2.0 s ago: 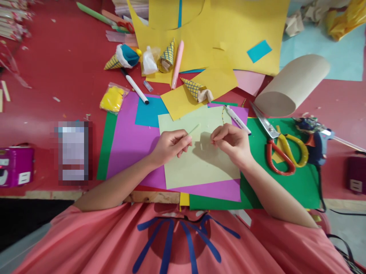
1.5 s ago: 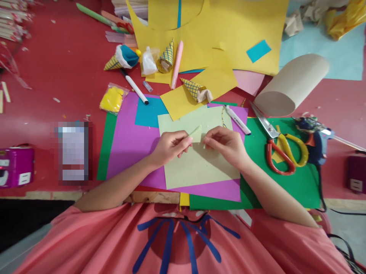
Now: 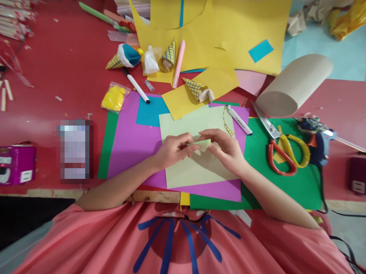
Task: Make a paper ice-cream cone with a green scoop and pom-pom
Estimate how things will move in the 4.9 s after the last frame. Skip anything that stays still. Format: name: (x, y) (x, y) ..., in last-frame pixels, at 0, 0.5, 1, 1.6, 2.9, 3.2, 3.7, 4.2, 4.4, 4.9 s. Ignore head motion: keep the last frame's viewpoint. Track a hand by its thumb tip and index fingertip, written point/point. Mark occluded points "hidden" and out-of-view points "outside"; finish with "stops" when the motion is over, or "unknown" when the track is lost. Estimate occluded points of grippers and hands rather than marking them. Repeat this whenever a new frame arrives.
left hand: (199, 146)/(189, 151) (194, 137)/(191, 142) (199, 133)/(201, 123) (203, 137)/(203, 137) (199, 136)/(204, 137) (200, 138)/(206, 138) (199, 136)/(203, 136) (201, 139)/(199, 138) (203, 141)/(200, 142) (202, 141)/(199, 142)
right hand: (205, 143)/(200, 134) (207, 136)/(209, 136) (207, 136)/(209, 138) (206, 135)/(209, 137) (205, 136)/(204, 138) (204, 138)/(205, 140) (201, 142)/(203, 141) (208, 138)/(210, 141) (207, 142)/(211, 148) (206, 145)/(207, 147)

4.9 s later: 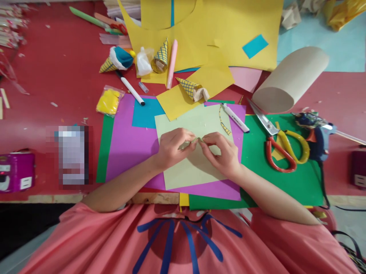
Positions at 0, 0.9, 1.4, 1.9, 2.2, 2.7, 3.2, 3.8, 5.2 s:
small light green paper piece: (197, 141) (203, 147) (200, 138) (200, 142) (197, 141) (197, 142) (196, 141) (205, 139) (204, 139)
left hand: (198, 141)/(194, 142) (203, 153)/(206, 147) (199, 143)/(195, 142) (197, 142)/(193, 145) (197, 140)/(192, 144) (202, 141)/(193, 144) (203, 142)/(194, 143) (202, 146)/(199, 139) (201, 140)/(200, 138)
right hand: (202, 145)/(203, 147) (200, 143)/(201, 145) (202, 140)/(204, 141) (203, 143)/(207, 147) (204, 147)/(198, 147) (199, 147)/(198, 147) (201, 149)/(193, 145) (202, 142)/(206, 142) (200, 143)/(201, 141)

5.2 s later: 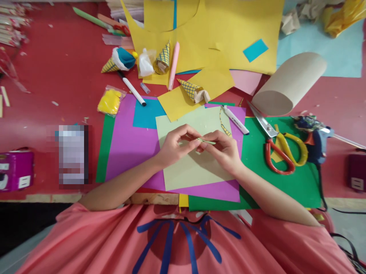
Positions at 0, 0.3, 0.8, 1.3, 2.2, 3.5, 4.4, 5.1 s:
small light green paper piece: (205, 141) (204, 140) (202, 142) (203, 141) (202, 138) (202, 139) (201, 134) (198, 136)
left hand: (202, 141)/(200, 139) (201, 142)/(197, 142) (201, 140)/(193, 140) (201, 142)/(195, 143) (200, 141)/(198, 138) (200, 139)/(194, 139) (199, 139)/(198, 131) (201, 143)/(198, 131)
right hand: (200, 144)/(202, 143) (200, 143)/(203, 143) (197, 146)/(199, 142) (199, 146)/(199, 143) (202, 140)/(201, 139) (201, 143)/(198, 140) (206, 135)/(205, 131) (204, 138)/(204, 140)

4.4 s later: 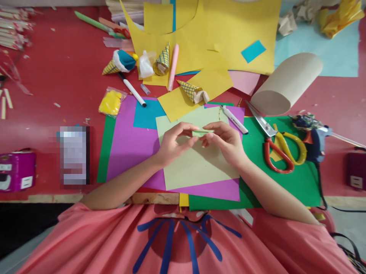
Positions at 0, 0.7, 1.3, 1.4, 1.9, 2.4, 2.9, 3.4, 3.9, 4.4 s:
small light green paper piece: (200, 133) (198, 136) (202, 134) (202, 134) (185, 138) (188, 147) stops
yellow crosshatched paper cone with stuffing: (193, 92) (193, 92) (193, 92) (193, 92) (193, 92) (193, 92) (197, 106) (187, 124) (195, 123) (188, 130)
left hand: (199, 139)/(198, 131) (201, 143)/(198, 131) (198, 142)/(205, 140) (198, 142)/(205, 140) (196, 134)/(195, 124) (189, 105)/(189, 84) (194, 117)/(196, 104) (190, 127)/(187, 122) (193, 131)/(199, 117) (191, 133)/(190, 128)
right hand: (205, 135)/(205, 131) (203, 138)/(204, 139) (206, 138)/(206, 139) (206, 137)/(206, 138) (210, 128)/(208, 127) (208, 117)/(204, 107) (209, 123)/(201, 109) (198, 143)/(186, 129) (202, 138)/(193, 130) (196, 146)/(187, 137)

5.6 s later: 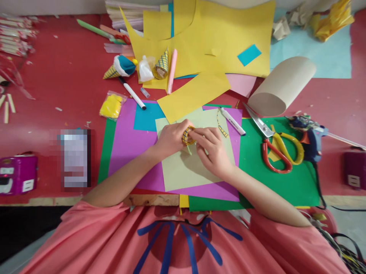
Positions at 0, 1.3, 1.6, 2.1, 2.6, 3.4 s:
yellow crosshatched paper cone with stuffing: (188, 135) (186, 130) (186, 129) (188, 132) (183, 127) (187, 130)
left hand: (194, 132)/(190, 132) (188, 132)/(189, 128) (190, 130)/(189, 127) (189, 130)/(190, 125) (186, 129)/(188, 127) (187, 131)/(193, 127)
right hand: (198, 143)/(185, 134) (195, 147)/(183, 132) (195, 145)/(184, 127) (192, 148)/(181, 131) stops

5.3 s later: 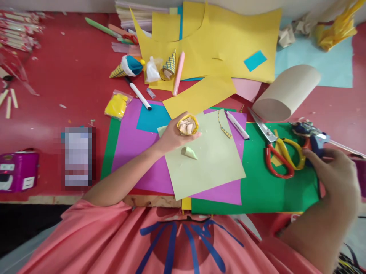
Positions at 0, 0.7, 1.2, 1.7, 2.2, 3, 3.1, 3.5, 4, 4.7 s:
yellow crosshatched paper cone with stuffing: (188, 126) (190, 129) (191, 131) (192, 134) (192, 134) (190, 134) (190, 135) (189, 127) (186, 127) (190, 129)
blue hot glue gun: (312, 139) (282, 139) (240, 135) (233, 138) (233, 137) (233, 137) (233, 137) (247, 136) (253, 133) (244, 138)
left hand: (209, 134)/(191, 128) (201, 136)/(193, 129) (201, 138)/(195, 131) (202, 141)/(197, 133) (199, 138)/(196, 131) (205, 141)/(196, 131) (205, 141)/(196, 131) (201, 142)/(195, 125) (188, 128)/(191, 127) (203, 137)/(195, 129)
right hand: (299, 154)/(315, 157) (256, 153)/(260, 155) (231, 140)/(226, 146) (222, 143)/(220, 145) (220, 141)/(216, 138) (223, 142)/(227, 154) (223, 142)/(228, 153) (231, 141)/(229, 144) (239, 138)/(230, 141) (233, 145)/(225, 146)

